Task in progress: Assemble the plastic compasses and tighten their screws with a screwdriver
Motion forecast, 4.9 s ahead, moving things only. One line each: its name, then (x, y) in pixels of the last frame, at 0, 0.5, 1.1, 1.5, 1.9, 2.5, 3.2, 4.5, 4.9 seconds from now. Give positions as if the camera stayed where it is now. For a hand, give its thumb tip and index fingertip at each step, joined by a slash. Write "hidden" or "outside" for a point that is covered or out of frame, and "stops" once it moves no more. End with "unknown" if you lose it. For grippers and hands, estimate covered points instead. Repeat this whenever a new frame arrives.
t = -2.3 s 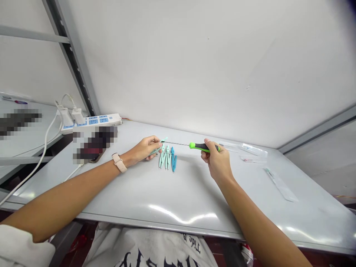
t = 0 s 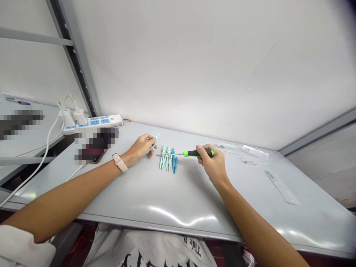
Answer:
green and black screwdriver: (186, 154) (187, 153) (194, 145) (196, 144) (195, 144) (187, 150) (173, 147) (187, 143) (184, 146)
mint green plastic compass: (154, 142) (154, 141) (152, 139) (155, 137) (144, 128) (153, 140) (149, 141) (149, 137) (151, 142)
left hand: (156, 140)/(154, 141) (159, 143)/(155, 143) (159, 142)/(156, 144) (158, 138)/(158, 144) (148, 133)/(147, 130) (158, 150)/(154, 147) (151, 151)/(144, 145) (154, 139)/(150, 141) (156, 142)/(154, 141)
right hand: (196, 145)/(199, 156) (197, 144)/(200, 155) (208, 140)/(208, 152) (209, 139)/(210, 150) (207, 140)/(209, 152) (198, 143)/(202, 155) (180, 146)/(179, 149) (199, 143)/(196, 151) (196, 143)/(193, 153)

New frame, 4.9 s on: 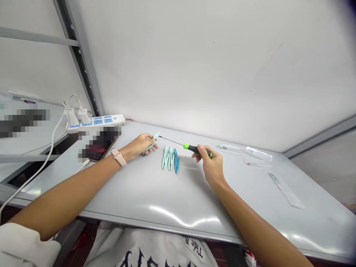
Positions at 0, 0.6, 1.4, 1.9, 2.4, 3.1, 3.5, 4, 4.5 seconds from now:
green and black screwdriver: (186, 146) (184, 146) (185, 147) (186, 148) (180, 153) (168, 157) (176, 155) (184, 148) (189, 145)
mint green plastic compass: (153, 142) (154, 143) (154, 143) (151, 140) (146, 133) (147, 133) (147, 134) (150, 137) (154, 141)
left hand: (158, 142)/(156, 141) (160, 141)/(157, 143) (158, 140)/(156, 144) (154, 137)/(151, 140) (148, 131)/(147, 134) (150, 131)/(148, 134) (149, 131)/(148, 134) (152, 135)/(149, 138) (159, 140)/(156, 143)
right hand: (198, 144)/(194, 154) (196, 144)/(193, 154) (197, 145)/(195, 154) (197, 146)/(196, 154) (190, 149)/(190, 158) (178, 155)/(176, 158) (186, 151)/(185, 158) (196, 145)/(195, 155) (202, 144)/(200, 155)

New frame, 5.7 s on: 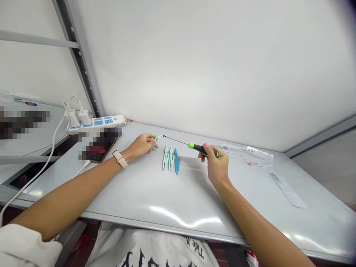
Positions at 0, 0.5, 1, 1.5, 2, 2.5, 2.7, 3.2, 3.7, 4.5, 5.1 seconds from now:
green and black screwdriver: (191, 145) (191, 146) (187, 149) (182, 151) (181, 151) (184, 148) stops
mint green plastic compass: (156, 139) (154, 136) (156, 137) (150, 135) (151, 137) (156, 143) stops
left hand: (160, 142)/(158, 141) (157, 140)/(154, 138) (163, 146)/(157, 138) (155, 142)/(152, 135) (155, 144)/(153, 138) (157, 150)/(157, 144) (158, 150)/(157, 144) stops
right hand: (204, 144)/(202, 155) (203, 144)/(201, 154) (199, 145)/(198, 157) (193, 147)/(192, 157) (191, 147)/(190, 157) (195, 146)/(193, 155) (195, 146)/(193, 156) stops

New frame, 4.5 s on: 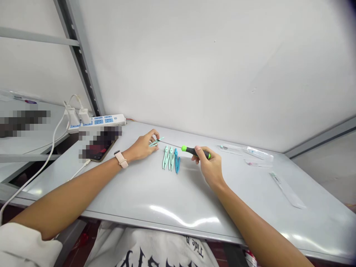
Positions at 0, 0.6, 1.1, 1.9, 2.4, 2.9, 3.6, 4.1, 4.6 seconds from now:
right hand: (196, 146)/(194, 156) (196, 146)/(195, 157) (196, 146)/(193, 156) (196, 146)/(196, 158) (200, 146)/(199, 158) (202, 146)/(201, 156) (202, 146)/(201, 155) (198, 146)/(199, 158) (202, 146)/(201, 156)

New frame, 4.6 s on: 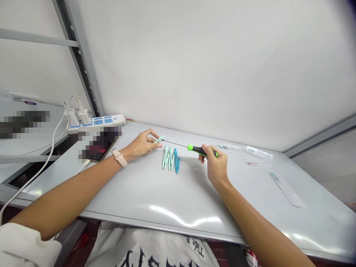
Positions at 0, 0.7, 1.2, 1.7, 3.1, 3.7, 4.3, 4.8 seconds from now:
left hand: (165, 146)/(157, 139) (164, 144)/(159, 142) (164, 144)/(161, 144) (163, 143)/(160, 144) (165, 142)/(162, 147) (165, 141)/(159, 141) stops

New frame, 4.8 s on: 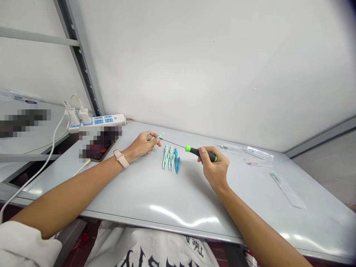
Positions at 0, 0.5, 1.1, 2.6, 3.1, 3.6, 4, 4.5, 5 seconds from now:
green and black screwdriver: (188, 148) (183, 147) (181, 150) (183, 153) stops
left hand: (164, 139)/(158, 139) (157, 139)/(155, 136) stops
right hand: (201, 147)/(199, 155) (190, 152)/(193, 148) (183, 157)/(188, 154) (181, 159)/(189, 158) (183, 156)/(188, 160) (184, 154)/(185, 164) (184, 155)/(185, 163) stops

